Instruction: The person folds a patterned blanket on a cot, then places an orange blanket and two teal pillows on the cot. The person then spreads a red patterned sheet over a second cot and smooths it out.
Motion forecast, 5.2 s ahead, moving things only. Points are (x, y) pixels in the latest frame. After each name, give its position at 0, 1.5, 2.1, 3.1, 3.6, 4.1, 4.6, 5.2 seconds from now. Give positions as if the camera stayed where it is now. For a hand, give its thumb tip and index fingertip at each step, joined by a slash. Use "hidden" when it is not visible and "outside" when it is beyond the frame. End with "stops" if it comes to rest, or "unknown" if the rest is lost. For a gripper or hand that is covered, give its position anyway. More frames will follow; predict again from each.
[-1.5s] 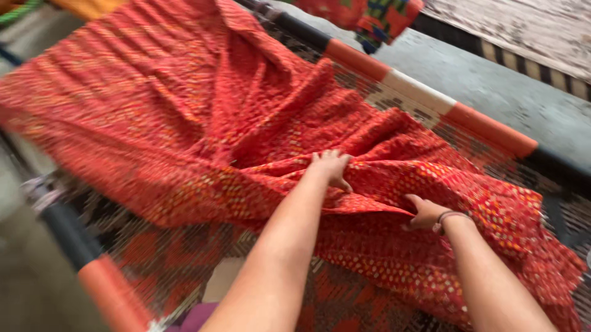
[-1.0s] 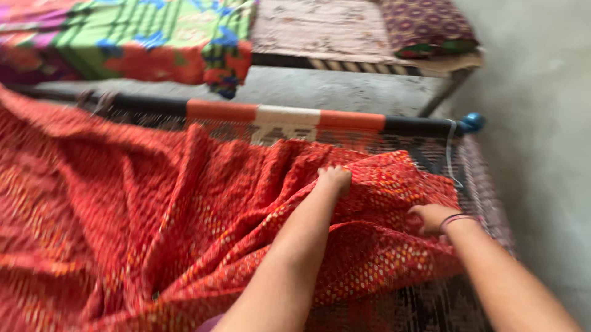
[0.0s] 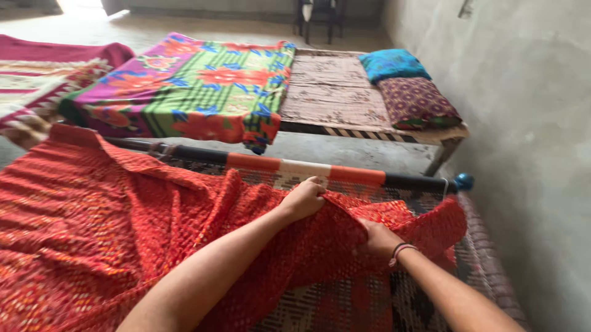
red patterned sheet: (175, 235) (232, 162) (241, 152) (251, 250) (231, 246) (185, 221) (197, 222) (187, 213)
left hand: (320, 199)/(322, 197) (262, 169)/(266, 158) (244, 108)/(244, 90) (297, 204)/(298, 204) (265, 197)/(265, 196) (285, 198)/(285, 196) (291, 254)/(291, 252) (346, 174)/(348, 174)
right hand: (359, 249)/(351, 224) (368, 245)/(356, 234) (430, 90)/(422, 57) (445, 272)/(457, 258) (349, 289)/(355, 291) (428, 304)/(407, 294) (344, 241)/(332, 232) (350, 186)/(347, 172)

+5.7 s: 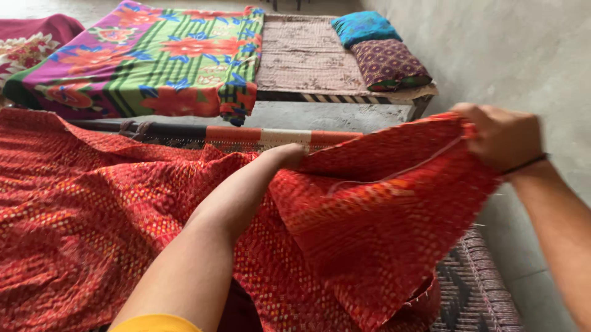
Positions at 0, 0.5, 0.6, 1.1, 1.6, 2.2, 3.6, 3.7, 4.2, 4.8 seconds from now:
red patterned sheet: (180, 212) (179, 206) (168, 202) (218, 230) (224, 218) (264, 200) (240, 211) stops
left hand: (299, 165)/(305, 159) (301, 149)/(302, 148) (295, 127)/(290, 129) (261, 190)/(260, 184) (270, 142)/(268, 137) (275, 106)/(274, 96) (265, 135)/(271, 113) (268, 142)/(274, 122) (281, 143)/(292, 127) (301, 159)/(312, 145)

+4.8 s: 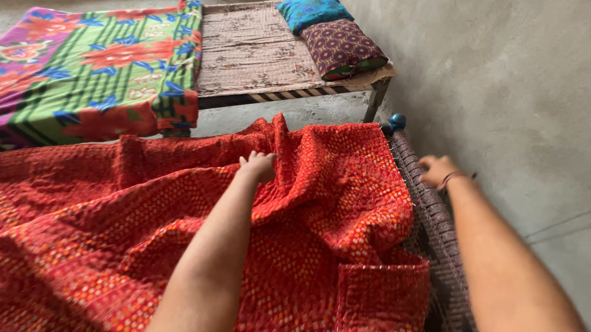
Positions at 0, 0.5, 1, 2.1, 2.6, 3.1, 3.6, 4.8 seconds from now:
red patterned sheet: (180, 226) (208, 233) (216, 217) (222, 216) (213, 234) (216, 233) (226, 228) (180, 233)
left hand: (266, 173)/(276, 153) (342, 186)/(341, 169) (317, 175)/(317, 178) (357, 162)/(361, 151) (322, 200)/(321, 186) (320, 210)/(318, 212) (369, 226)/(372, 211) (236, 223)/(236, 206)
right hand: (422, 179)/(421, 162) (389, 211)/(394, 204) (329, 191)/(322, 190) (424, 121)/(459, 113) (409, 225)/(421, 223) (424, 190)/(422, 182) (452, 216)/(462, 199) (264, 198)/(269, 184)

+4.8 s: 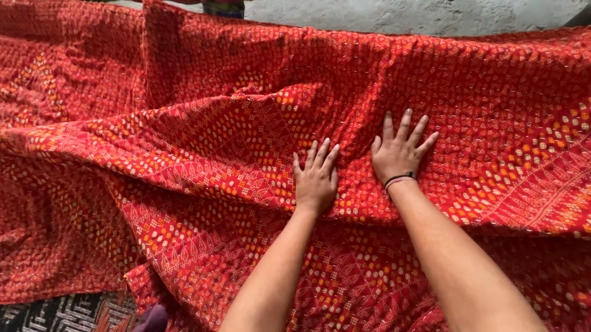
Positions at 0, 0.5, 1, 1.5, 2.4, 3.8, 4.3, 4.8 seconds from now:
red patterned sheet: (259, 175) (260, 229) (260, 229) (260, 229) (260, 229) (188, 164) (212, 185) (230, 190)
left hand: (331, 172)/(334, 148) (315, 205)/(320, 175) (280, 211)/(304, 138) (213, 266)/(218, 183) outside (121, 277)/(95, 252) (132, 269)/(106, 246) (120, 281)/(102, 259)
right hand: (375, 140)/(388, 117) (385, 152)/(376, 129) (396, 186)/(390, 149) (406, 159)/(391, 127) (62, 307)/(49, 249) (159, 268)/(140, 228) (158, 276)/(152, 252) (214, 315)/(214, 301)

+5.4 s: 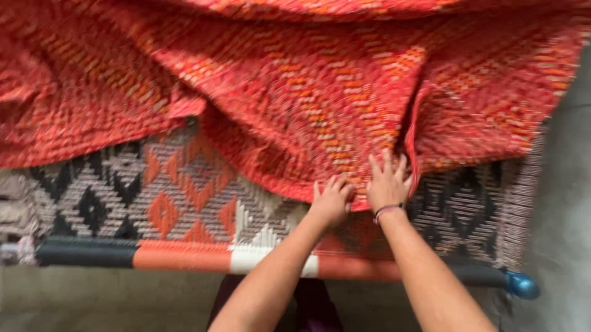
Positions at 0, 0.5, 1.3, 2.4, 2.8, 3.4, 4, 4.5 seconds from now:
red patterned sheet: (268, 65) (335, 108) (352, 93) (416, 128) (408, 173) (402, 192) (403, 173) (396, 161)
left hand: (347, 206)/(349, 186) (403, 205)/(399, 185) (415, 209)/(410, 164) (510, 264)/(499, 245) outside outside (510, 223)/(508, 199) (509, 237)/(500, 192)
right hand: (370, 183)/(367, 157) (452, 195)/(464, 164) (438, 197)/(466, 151) (565, 191)/(566, 182) outside (583, 228)/(583, 214) outside (545, 200)/(575, 158)

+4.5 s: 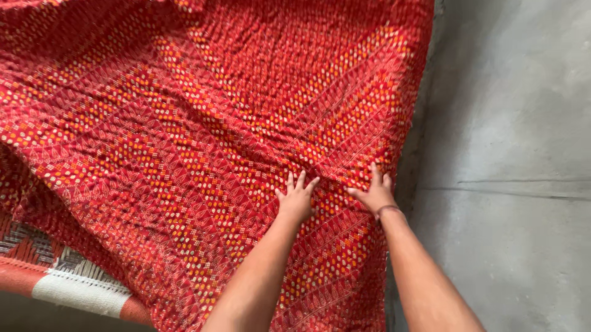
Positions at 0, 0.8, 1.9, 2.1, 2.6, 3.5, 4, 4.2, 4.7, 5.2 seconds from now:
red patterned sheet: (203, 129) (223, 122) (206, 103) (203, 109) (215, 108) (188, 64) stops
left hand: (312, 213)/(317, 178) (300, 199)/(316, 172) (384, 80)/(372, 69) (378, 76)/(371, 63) (349, 128)/(345, 107) (273, 209)/(279, 186) (229, 251)/(255, 203) (125, 257)/(171, 189) outside outside
right hand: (352, 191)/(379, 161) (343, 195)/(368, 156) (418, 10)/(415, 21) outside/(424, 2) (366, 91)/(372, 71) (334, 211)/(329, 189) (356, 268)/(359, 210) (320, 288)/(330, 208) (177, 200)/(180, 93) outside

